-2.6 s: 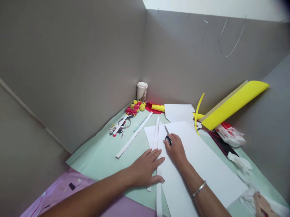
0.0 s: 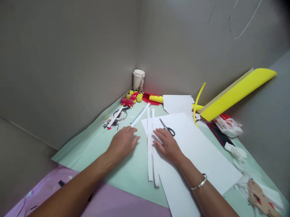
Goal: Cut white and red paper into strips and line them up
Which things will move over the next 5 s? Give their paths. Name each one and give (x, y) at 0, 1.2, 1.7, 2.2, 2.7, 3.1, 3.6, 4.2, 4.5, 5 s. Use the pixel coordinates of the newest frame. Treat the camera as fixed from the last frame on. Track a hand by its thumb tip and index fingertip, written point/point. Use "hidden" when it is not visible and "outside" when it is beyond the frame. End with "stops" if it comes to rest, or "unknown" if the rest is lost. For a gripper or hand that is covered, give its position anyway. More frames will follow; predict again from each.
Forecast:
black-handled scissors: (168, 128) (168, 128) (168, 128) (168, 128) (166, 130) (165, 131) (169, 135) (170, 130) (162, 133) (157, 140)
red and white paper strip: (135, 122) (143, 142) (144, 144) (145, 144) (145, 143) (143, 143) (142, 143) (150, 133) (150, 131) (146, 125)
left hand: (138, 137)/(137, 133) (150, 147)/(150, 144) (149, 150)/(150, 148) (149, 150)/(150, 148) (148, 149)/(150, 145) (147, 145)/(150, 142) (145, 133)/(148, 139) (149, 125)/(152, 126) (148, 127)/(150, 124) (146, 124)/(146, 122)
right hand: (156, 141)/(153, 132) (151, 148)/(148, 139) (154, 144)/(150, 139) (155, 143)/(149, 138) (170, 133)/(168, 128) (167, 135)/(168, 129) (167, 135)/(170, 133) (171, 134)/(171, 128) (162, 136)/(162, 128) (159, 145)/(155, 136)

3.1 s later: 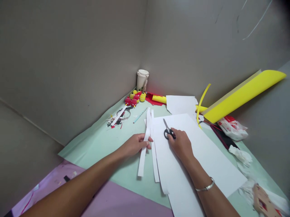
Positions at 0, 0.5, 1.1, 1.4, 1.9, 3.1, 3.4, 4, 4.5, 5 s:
black-handled scissors: (168, 131) (172, 135) (172, 131) (165, 133) (160, 140) (163, 137) (161, 142) stops
red and white paper strip: (145, 143) (144, 143) (153, 133) (153, 130) (149, 124) (149, 124) (146, 124) stops
left hand: (150, 144)/(152, 142) (149, 133)/(151, 138) (152, 124)/(155, 125) (151, 126)/(152, 123) (149, 124)/(149, 122) (152, 127)/(153, 126) (148, 124)/(147, 122) stops
right hand: (170, 135)/(170, 129) (170, 136)/(172, 133) (173, 134)/(173, 128) (165, 136)/(165, 128) (162, 145)/(158, 136) (161, 142)/(161, 133) (160, 147)/(159, 139) (162, 148)/(157, 139) (162, 149)/(156, 138) (159, 149)/(156, 139)

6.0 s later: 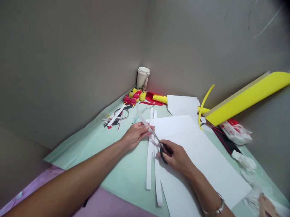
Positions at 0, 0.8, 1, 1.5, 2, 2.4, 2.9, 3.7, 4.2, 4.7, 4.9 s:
black-handled scissors: (161, 146) (161, 147) (161, 147) (161, 147) (161, 147) (161, 147) (161, 147) (161, 147) (161, 147) (170, 141) (173, 138)
left hand: (149, 127)/(150, 125) (149, 127)/(150, 125) (149, 127)/(150, 125) (149, 127)/(150, 125) (148, 127)/(150, 125) (149, 127)/(150, 125) (149, 127)/(150, 125) (149, 127)/(151, 126) (149, 128)/(151, 126) (148, 123)/(148, 128) (157, 134)/(153, 136)
right hand: (160, 153)/(158, 144) (159, 152)/(157, 144) (159, 152)/(157, 144) (159, 151)/(157, 144) (159, 152)/(157, 144) (159, 152)/(157, 146) (159, 152)/(157, 146) (159, 152)/(157, 145) (159, 152)/(157, 144) (166, 142)/(166, 135) (169, 138)/(169, 133)

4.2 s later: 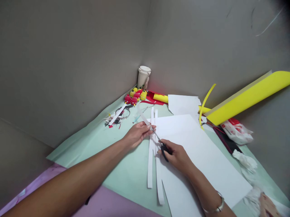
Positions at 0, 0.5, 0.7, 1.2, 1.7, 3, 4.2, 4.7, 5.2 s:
black-handled scissors: (162, 146) (171, 140) (174, 138) (170, 138) (165, 139) (171, 132) (167, 135) (165, 138) (166, 138)
red and white paper strip: (148, 124) (147, 125) (154, 125) (160, 134) (160, 131) (153, 141) (162, 139) stops
white paper strip: (150, 150) (150, 150) (150, 150) (150, 150) (150, 150) (144, 155) (151, 144) stops
long white paper strip: (158, 159) (158, 159) (158, 159) (155, 164) (155, 167) (160, 174) stops
left hand: (151, 127)/(152, 125) (150, 122)/(149, 127) (158, 133)/(154, 135) (163, 147)/(158, 147) (163, 154)/(161, 155) (157, 129)/(158, 137) (153, 118)/(152, 114) (147, 110)/(147, 111) (149, 109)/(152, 114)
right hand: (160, 151)/(158, 143) (167, 141)/(167, 135) (170, 137)/(170, 132) (166, 139)/(166, 132) (161, 142)/(161, 134) (173, 136)/(170, 127) (161, 141)/(165, 130) (160, 144)/(163, 134) (161, 143)/(163, 134)

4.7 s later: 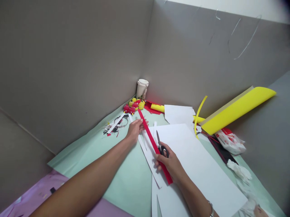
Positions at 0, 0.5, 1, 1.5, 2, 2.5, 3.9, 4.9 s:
black-handled scissors: (161, 147) (162, 146) (161, 146) (161, 146) (170, 143) (162, 150) stops
red and white paper strip: (155, 146) (156, 147) (157, 147) (158, 150) (158, 148) (157, 148) (159, 151) (159, 151)
left hand: (144, 120)/(145, 120) (146, 119)/(149, 123) (153, 126)/(151, 130) (154, 127)/(152, 131) (154, 127)/(153, 130) (154, 129)/(154, 131) (156, 133)/(155, 131) (156, 132)/(155, 131)
right hand: (155, 153)/(159, 143) (156, 152)/(159, 143) (156, 150)/(157, 143) (162, 147)/(160, 142) (169, 142)/(166, 140) (162, 151)/(159, 144) stops

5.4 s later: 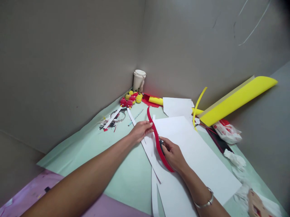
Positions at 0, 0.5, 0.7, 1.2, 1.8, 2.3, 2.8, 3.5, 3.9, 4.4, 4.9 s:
black-handled scissors: (161, 144) (161, 143) (161, 144) (161, 143) (160, 143) (160, 143) (160, 143) (160, 143) (167, 136) (156, 171) (157, 167)
red and white paper strip: (158, 142) (157, 144) (156, 144) (156, 145) (156, 142) (155, 144) (155, 145) (156, 144) (158, 156) (140, 172) (153, 171)
left hand: (154, 124)/(153, 125) (155, 125)/(155, 126) (155, 125)/(155, 127) (155, 125)/(155, 127) (155, 124)/(155, 125) (155, 124)/(155, 125) (155, 124)/(155, 125) (155, 124)/(155, 125) (154, 137)/(154, 135) (149, 146)/(148, 145) (151, 145)/(149, 144)
right hand: (162, 145)/(157, 138) (162, 146)/(158, 138) (162, 146)/(158, 137) (161, 146)/(157, 137) (161, 146)/(157, 139) (161, 146)/(157, 138) (161, 146)/(156, 138) (161, 146)/(156, 137) (167, 135)/(162, 132) (155, 172)/(151, 162) (157, 175)/(153, 158)

